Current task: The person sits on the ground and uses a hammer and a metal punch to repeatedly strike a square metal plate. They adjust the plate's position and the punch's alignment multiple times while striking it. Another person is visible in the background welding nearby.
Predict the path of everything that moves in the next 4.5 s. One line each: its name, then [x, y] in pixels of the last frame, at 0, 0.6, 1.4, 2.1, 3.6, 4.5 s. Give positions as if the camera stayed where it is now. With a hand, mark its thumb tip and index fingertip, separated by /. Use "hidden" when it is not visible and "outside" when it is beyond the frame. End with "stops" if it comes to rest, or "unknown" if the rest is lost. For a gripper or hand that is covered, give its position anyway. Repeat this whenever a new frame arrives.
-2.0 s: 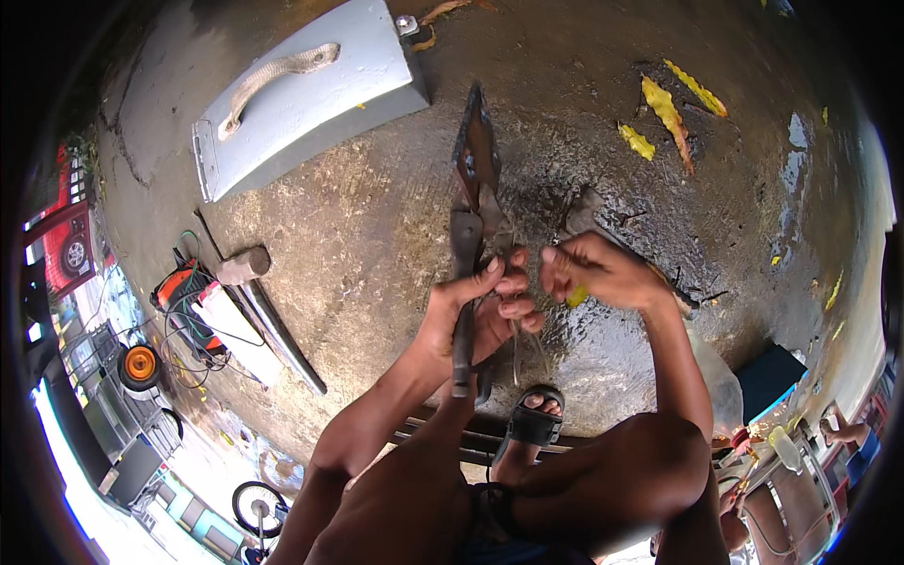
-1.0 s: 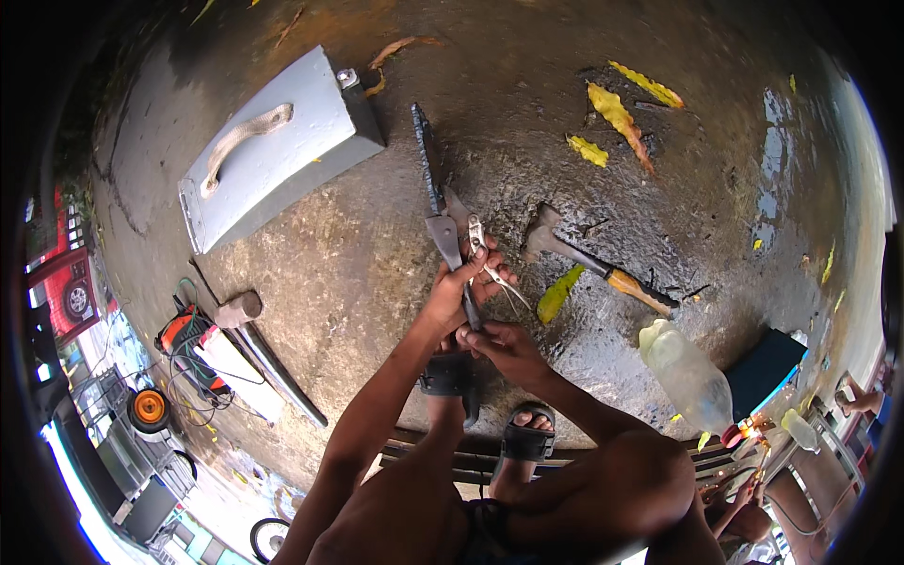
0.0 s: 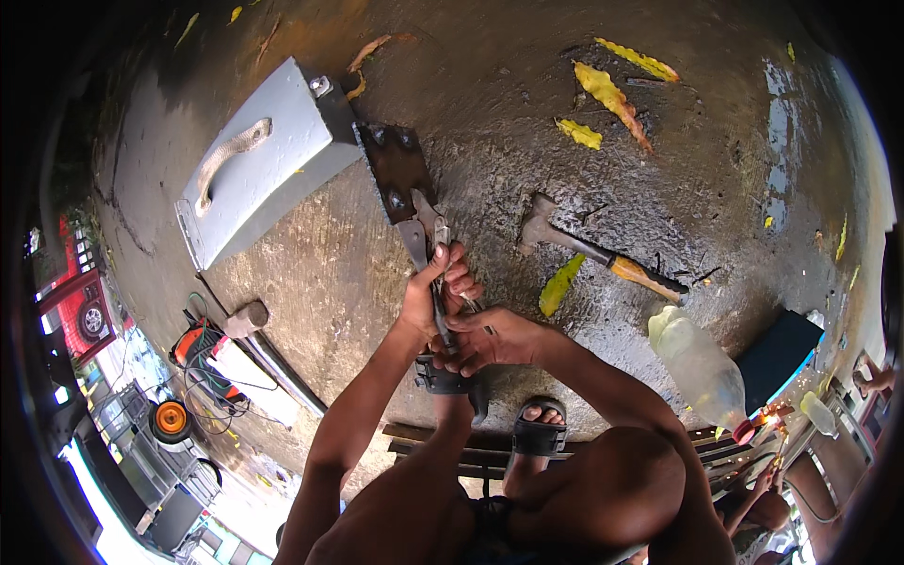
rusty square metal plate with four holes: [395, 167] [426, 174] [437, 187] [436, 192] [432, 190] [493, 140]
silver locking pliers: [435, 261] [423, 269] [407, 274] [416, 275] [377, 243] [406, 168]
ball-peen hammer with yellow and black handle: [597, 254] [597, 254] [551, 221] [546, 220] [722, 364] [697, 304]
left hand: [439, 242]/[451, 262] [403, 246]/[419, 273] [414, 287]/[405, 292] [427, 290]/[417, 299] [383, 258]/[366, 269] [406, 180]/[382, 194]
right hand: [449, 313]/[437, 348] [547, 289]/[561, 256] [556, 241]/[567, 245] [566, 201]/[536, 235] [676, 248]/[669, 280] [690, 226]/[679, 257]

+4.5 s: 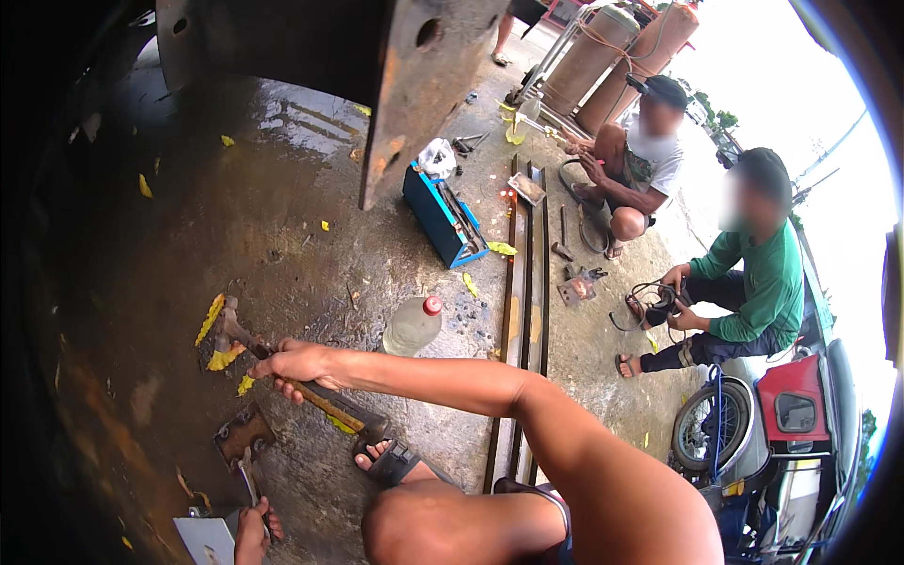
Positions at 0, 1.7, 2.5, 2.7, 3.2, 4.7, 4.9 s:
rusty square metal plate with four holes: [244, 435] [280, 414] [288, 405] [291, 409] [286, 456] [299, 453] [296, 454]
silver locking pliers: [253, 490] [306, 470] [313, 451] [313, 454] [315, 508] [332, 498] [330, 499]
ball-peen hammer with yellow and black handle: [287, 369] [379, 430] [375, 430] [389, 434] [386, 426] [331, 433] [328, 450]
left hand: [261, 493]/[266, 509] [322, 468]/[323, 476] [326, 463]/[329, 477] [324, 465]/[327, 480] [330, 507]/[335, 522] [344, 501]/[357, 519] [342, 502]/[356, 520]
right hand: [251, 372]/[269, 376] [367, 425]/[366, 435] [376, 442]/[378, 452] [389, 433]/[388, 450] [380, 435]/[385, 439] [338, 450]/[350, 448] [336, 453]/[350, 459]

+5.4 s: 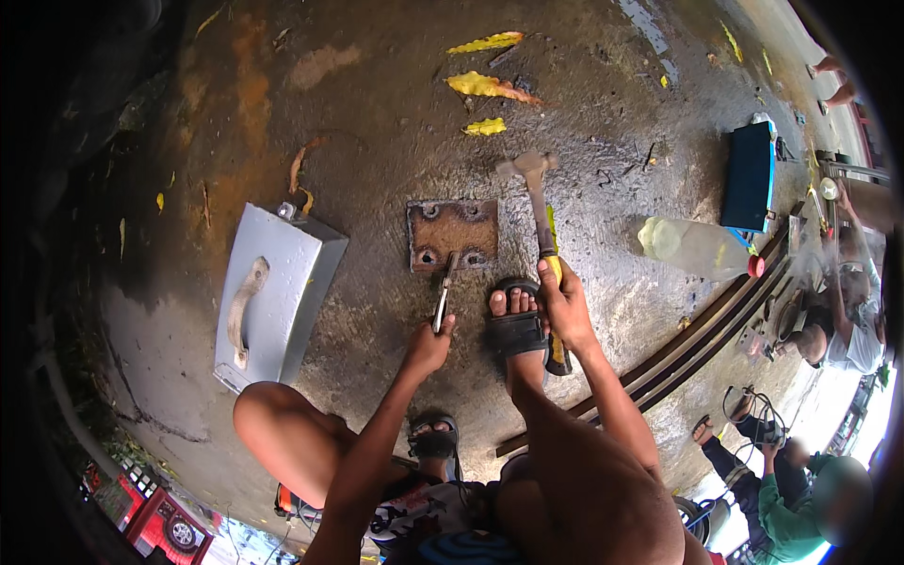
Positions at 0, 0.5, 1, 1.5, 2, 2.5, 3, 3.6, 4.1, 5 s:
ball-peen hammer with yellow and black handle: [548, 254] [550, 265] [529, 268] [528, 269] [539, 261] [558, 253] [539, 261] [524, 267] [528, 254] [516, 261]
right hand: [544, 266]/[540, 281] [536, 284]/[541, 287] [534, 278]/[538, 291] [531, 272]/[527, 294] [536, 279]/[534, 295] [544, 274]/[544, 283] [524, 277]/[531, 285] [524, 273]/[524, 293] [523, 269]/[524, 286] [511, 266]/[516, 273]

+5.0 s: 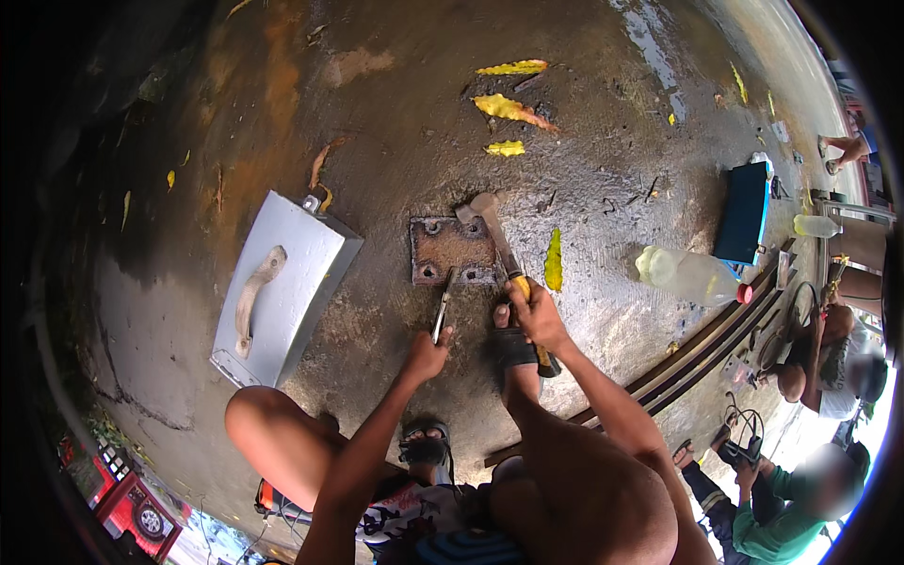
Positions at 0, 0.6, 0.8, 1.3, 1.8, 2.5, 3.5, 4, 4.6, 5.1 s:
ball-peen hammer with yellow and black handle: [516, 275] [518, 275] [535, 263] [521, 265] [512, 272] [508, 265] [493, 287] [502, 277] [518, 263] [537, 251]
right hand: [512, 280]/[514, 287] [519, 275]/[520, 293] [528, 277]/[529, 289] [504, 287]/[513, 294] [499, 288]/[506, 296] [504, 282]/[504, 296] [488, 296]/[495, 307] [499, 289]/[506, 299] [508, 283]/[509, 292] [524, 281]/[522, 294]

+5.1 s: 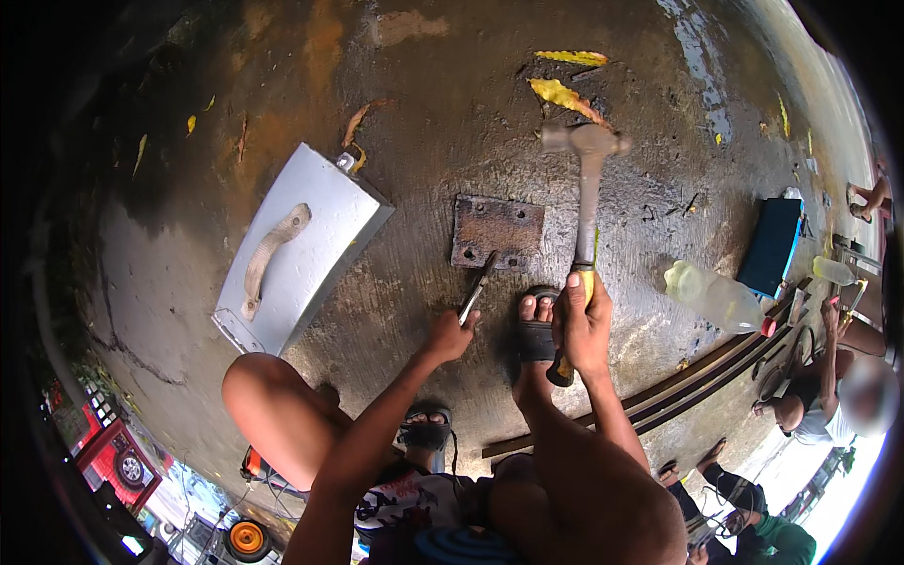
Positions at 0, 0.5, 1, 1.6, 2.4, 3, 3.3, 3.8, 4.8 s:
rusty square metal plate with four holes: [497, 233] [500, 231] [522, 212] [537, 211] [529, 224] [527, 224] [520, 234] [524, 243] [517, 249]
silver locking pliers: [472, 298] [472, 299] [476, 266] [487, 258] [480, 264] [472, 267] [470, 268] [467, 270] [459, 278]
ball-peen hammer with yellow and black handle: [585, 249] [504, 305] [579, 296] [628, 270] [562, 291] [597, 278] [563, 298] [566, 291] [557, 300]
left hand: [480, 313]/[465, 330] [478, 313]/[464, 326] [483, 283]/[460, 296] [493, 271]/[462, 284] [481, 276]/[453, 287] [475, 278]/[444, 290] [473, 281]/[444, 285] [465, 277]/[436, 281] [460, 289]/[430, 294]
right hand: [568, 277]/[562, 290] [503, 321]/[509, 319] [574, 313]/[567, 322] [600, 290]/[594, 296] [561, 302]/[554, 315] [594, 292]/[584, 310] [566, 311]/[564, 315] [564, 303]/[562, 312] [563, 307]/[559, 319]

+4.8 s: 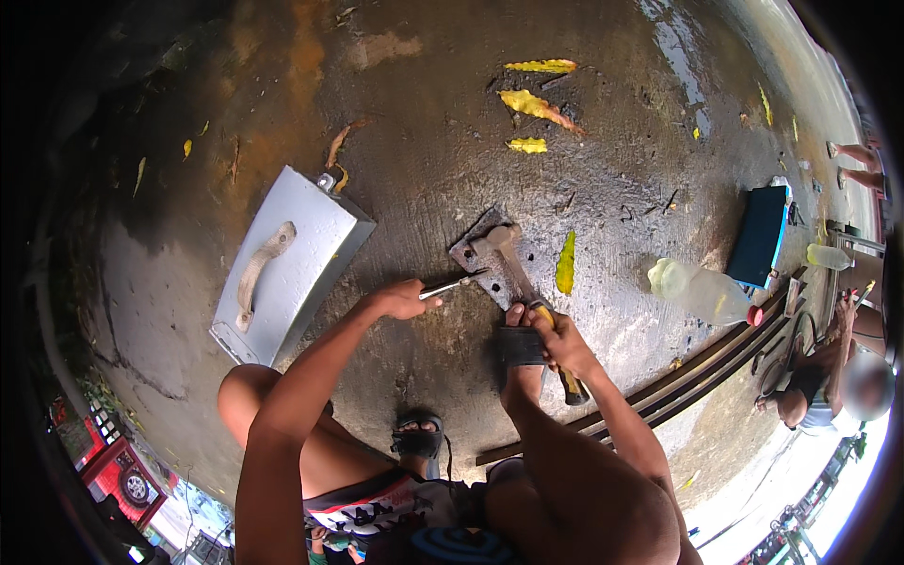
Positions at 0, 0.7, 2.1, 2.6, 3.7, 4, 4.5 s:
rusty square metal plate with four holes: [497, 258] [493, 261] [495, 239] [494, 239] [499, 241] [494, 239] [496, 247]
silver locking pliers: [442, 290] [441, 293] [447, 183] [454, 196] [453, 196] [452, 194] [455, 200]
ball-peen hammer with yellow and black handle: [535, 305] [541, 305] [546, 286] [550, 290] [567, 272] [543, 288] [550, 286]
left hand: [443, 299]/[415, 306] [441, 306]/[419, 312] [441, 142]/[413, 136] [425, 141]/[420, 144] [433, 148]/[425, 151] [427, 148]/[422, 151] [437, 149]/[427, 152]
right hand: [541, 312]/[540, 324] [541, 316]/[536, 330] [543, 299]/[550, 304] [547, 301]/[546, 314] [569, 279]/[551, 308] [546, 282]/[538, 309] [549, 286]/[545, 312]

